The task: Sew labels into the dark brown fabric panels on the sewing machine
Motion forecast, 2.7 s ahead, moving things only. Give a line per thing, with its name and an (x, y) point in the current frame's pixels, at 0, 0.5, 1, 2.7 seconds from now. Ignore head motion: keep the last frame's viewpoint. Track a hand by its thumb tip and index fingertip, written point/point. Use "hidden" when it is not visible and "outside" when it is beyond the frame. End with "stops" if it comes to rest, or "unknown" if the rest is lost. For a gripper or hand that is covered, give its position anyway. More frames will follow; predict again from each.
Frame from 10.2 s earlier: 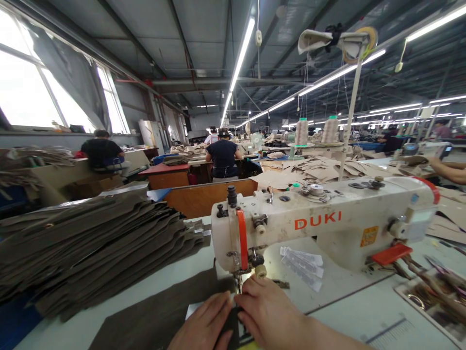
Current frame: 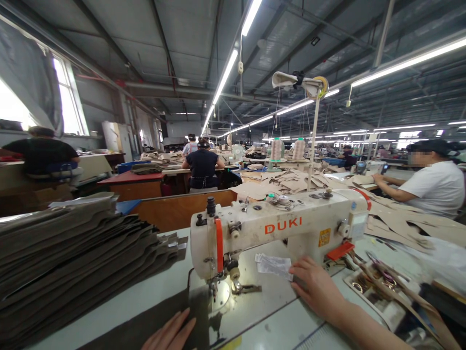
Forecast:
white label: hidden (279, 266) (213, 328) (206, 327)
right hand: (295, 280)/(287, 278) (295, 270)/(291, 276) (224, 331)/(220, 346) outside

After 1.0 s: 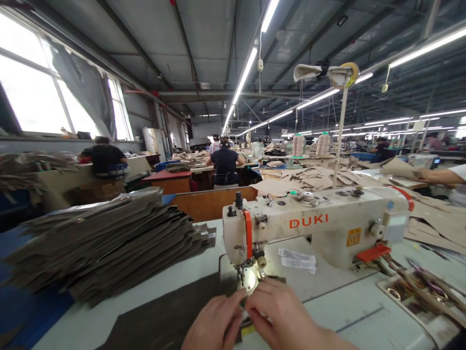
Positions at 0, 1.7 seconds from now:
dark brown fabric panel: (167, 316) (177, 308)
right hand: (254, 307)/(250, 318) outside/(233, 348)

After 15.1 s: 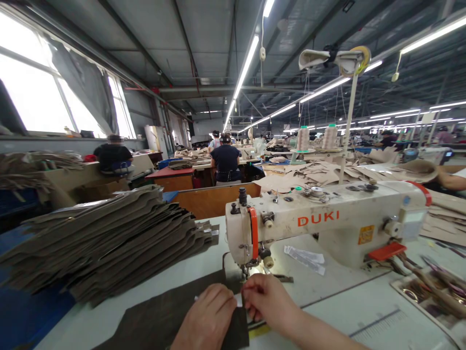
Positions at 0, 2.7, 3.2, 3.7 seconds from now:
dark brown fabric panel: (167, 317) (184, 300) (184, 294) (185, 296)
white label: (237, 300) (210, 303) (213, 285) (213, 296)
right hand: (245, 296)/(243, 301) (251, 300)/(251, 301) (254, 293)/(251, 294) (254, 296)/(255, 302)

